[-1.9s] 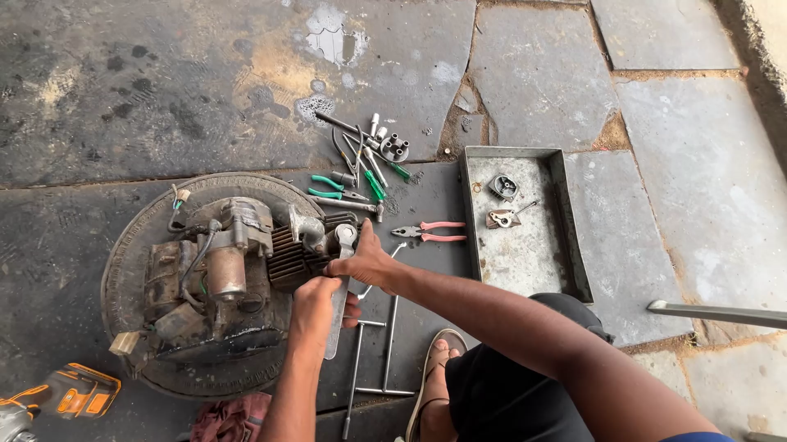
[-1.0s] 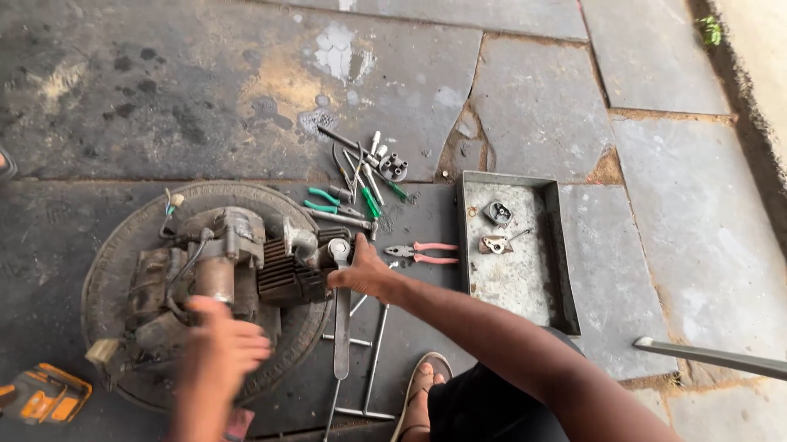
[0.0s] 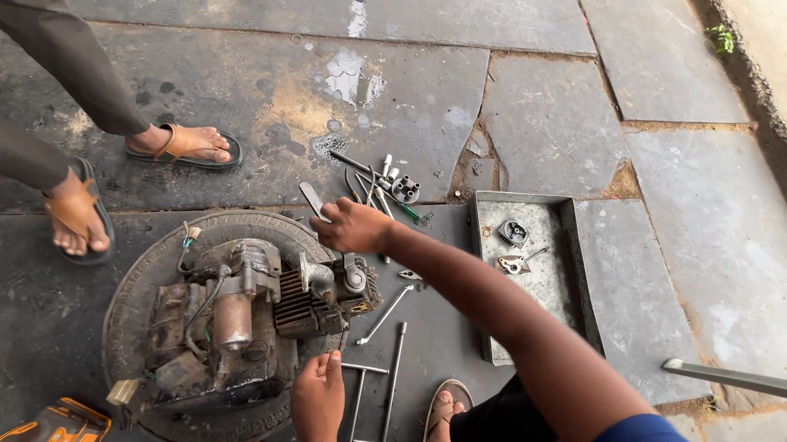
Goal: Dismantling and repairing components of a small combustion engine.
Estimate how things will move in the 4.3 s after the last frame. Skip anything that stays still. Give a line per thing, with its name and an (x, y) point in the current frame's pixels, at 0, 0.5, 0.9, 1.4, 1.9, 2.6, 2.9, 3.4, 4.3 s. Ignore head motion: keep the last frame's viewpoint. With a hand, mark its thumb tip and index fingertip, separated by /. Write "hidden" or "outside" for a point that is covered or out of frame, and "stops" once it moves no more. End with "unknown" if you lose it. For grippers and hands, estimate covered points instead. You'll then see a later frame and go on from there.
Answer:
flat steel ring wrench: (332, 228) (338, 236) (375, 223) (414, 287) (385, 347) (380, 337) (377, 327) (377, 345) (335, 359)
small combustion engine: (243, 317) (243, 317) (243, 317) (243, 317) (243, 317) (262, 306) (264, 301) (257, 312) (215, 321)
left hand: (336, 351)/(331, 359) (340, 338)/(337, 343) (329, 334)/(332, 335) (335, 308)/(326, 305) (276, 292)/(262, 285) (359, 263)/(317, 233) (337, 248)/(337, 252) (232, 257)/(245, 260) (50, 325)/(80, 323)
right hand: (335, 233)/(325, 229) (315, 234)/(319, 235) (390, 210)/(367, 214) (405, 266)/(419, 266) (391, 302)/(387, 313) (396, 263)/(366, 293) (393, 260)/(363, 289) (381, 275)/(357, 308) (325, 288)/(306, 308)

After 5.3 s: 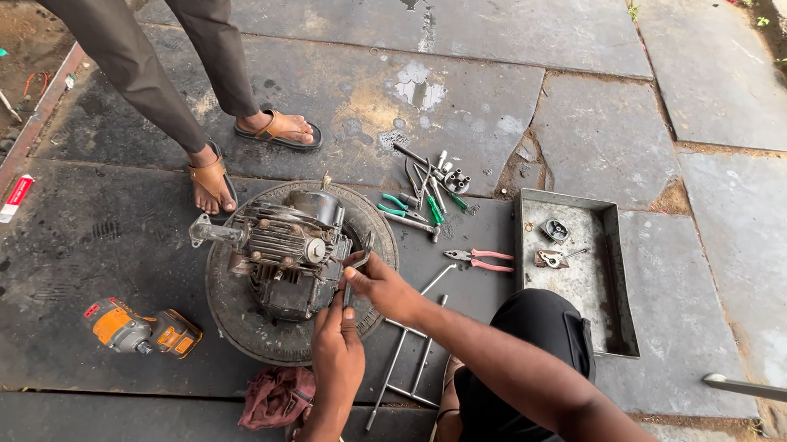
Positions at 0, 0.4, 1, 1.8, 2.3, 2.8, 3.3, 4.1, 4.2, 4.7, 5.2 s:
flat steel ring wrench: (353, 280) (365, 281) (350, 244) (313, 187) (305, 181) (317, 205) (313, 217) (334, 240) (319, 226) (309, 215) (317, 214)
left hand: (351, 311)/(344, 293) (371, 301)/(361, 293) (331, 265)/(283, 229) (334, 266)/(291, 233) (330, 262)/(288, 231) (298, 254)/(261, 231) (265, 109)/(259, 120) (294, 108)/(231, 128) (249, 100)/(183, 111) (220, 83)/(135, 96) (246, 90)/(183, 118)
right hand: (349, 268)/(345, 268) (359, 281)/(367, 276) (363, 241)/(375, 238) (329, 228)/(331, 221) (336, 224)/(312, 221) (332, 260)/(336, 233) (330, 269)/(332, 242) (334, 276)/(339, 252) (332, 278)/(337, 254) (318, 271)/(327, 248) (322, 272)/(331, 249)

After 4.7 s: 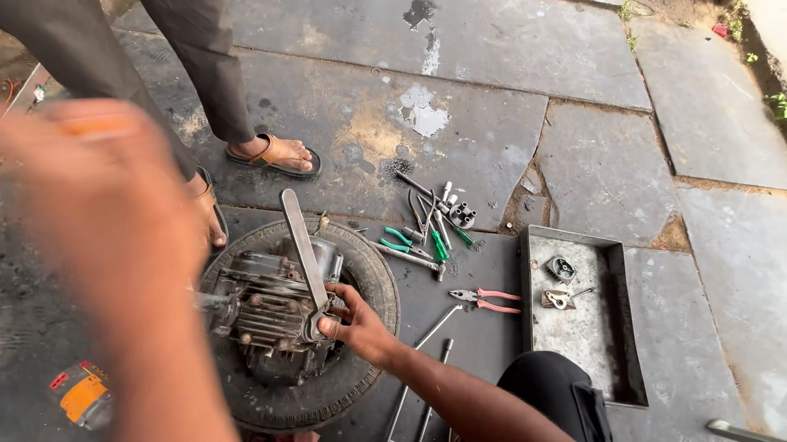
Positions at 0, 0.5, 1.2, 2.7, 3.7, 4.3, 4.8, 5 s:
flat steel ring wrench: (306, 258) (315, 256) (307, 251) (298, 413) (291, 415) (302, 410) (301, 416) (339, 367)
left hand: (210, 132)/(101, 140) (242, 138)/(162, 160) (284, 154)/(190, 116) outside outside outside outside (363, 406)/(365, 415)

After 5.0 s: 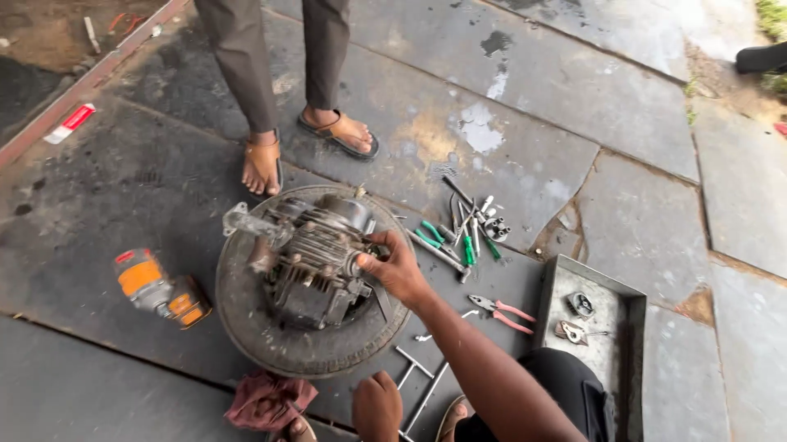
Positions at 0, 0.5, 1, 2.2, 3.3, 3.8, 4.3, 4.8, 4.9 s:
flat steel ring wrench: (375, 295) (381, 270) (365, 207) (420, 403) stops
greasy clump of string: hidden hidden hidden hidden (397, 346) (290, 357) (258, 370) (220, 385) (211, 388)
round silver valve cap: (354, 263) (363, 255) hidden (369, 252) stops
left hand: (367, 362)/(364, 373) (295, 302)/(290, 303) (306, 274)/(295, 279) (323, 288)/(303, 279) (360, 278)/(316, 248) (287, 368)/(279, 349) unknown
right hand: (358, 254)/(366, 237) (373, 284)/(380, 271) (395, 235)/(381, 232) (362, 287)/(364, 285) (412, 353)/(415, 356) (357, 368)/(354, 363) (377, 241)/(376, 227) (376, 253)/(375, 247) (393, 252)/(392, 248)

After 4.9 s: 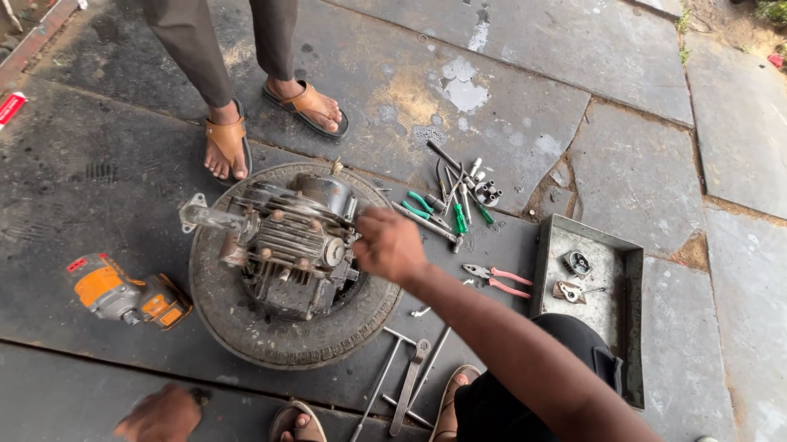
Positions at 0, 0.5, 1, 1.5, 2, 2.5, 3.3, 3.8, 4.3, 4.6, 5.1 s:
left hand: (200, 396)/(181, 386) (277, 278)/(257, 279) (329, 231)/(316, 198) stops
right hand: (369, 239)/(367, 235) (409, 231)/(402, 214) (357, 239)/(355, 234) (360, 236)/(361, 235) (379, 226)/(375, 226) (368, 241)/(357, 227) (366, 239)/(360, 232) (365, 235)/(361, 231) (367, 236)/(363, 233) (366, 241)/(364, 240) (352, 223)/(361, 240)

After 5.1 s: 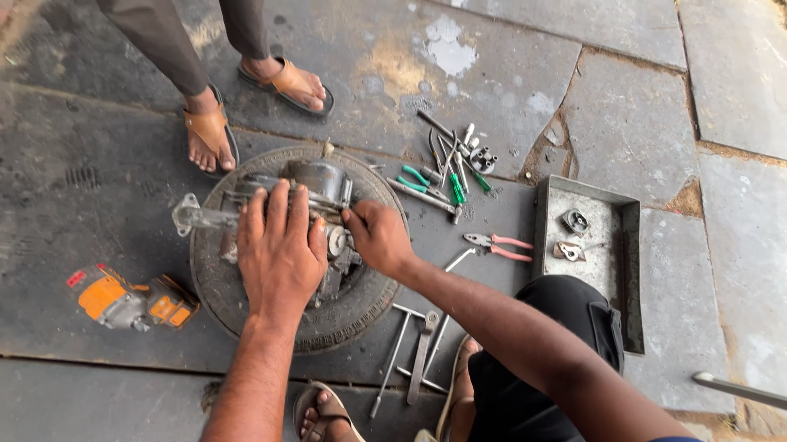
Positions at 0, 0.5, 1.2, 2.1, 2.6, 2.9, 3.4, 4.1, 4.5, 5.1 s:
round silver valve cap: (336, 241) (336, 241) (336, 241) (336, 241) (336, 241) (336, 241) (364, 260) (341, 250) stops
small dark engine fitting: hidden hidden hidden (350, 219) (434, 255) (516, 4) (516, 4) (516, 4) hidden hidden
left hand: (321, 219)/(300, 188) (326, 222)/(302, 190) (317, 223)/(297, 191) (323, 224)/(298, 191) (315, 228)/(296, 196) (310, 226)/(290, 193) (231, 235)/(230, 225) (259, 215)/(247, 233) (248, 208)/(238, 226) (244, 207)/(238, 231)
right hand: (344, 212)/(356, 227) (360, 212)/(367, 233) (463, 168)/(491, 144) (348, 215)/(347, 233) (443, 228)/(448, 235) (559, 144)/(544, 148) (337, 262)/(354, 234) (335, 261)/(346, 237) (335, 257)/(347, 232) (337, 248)/(351, 227)

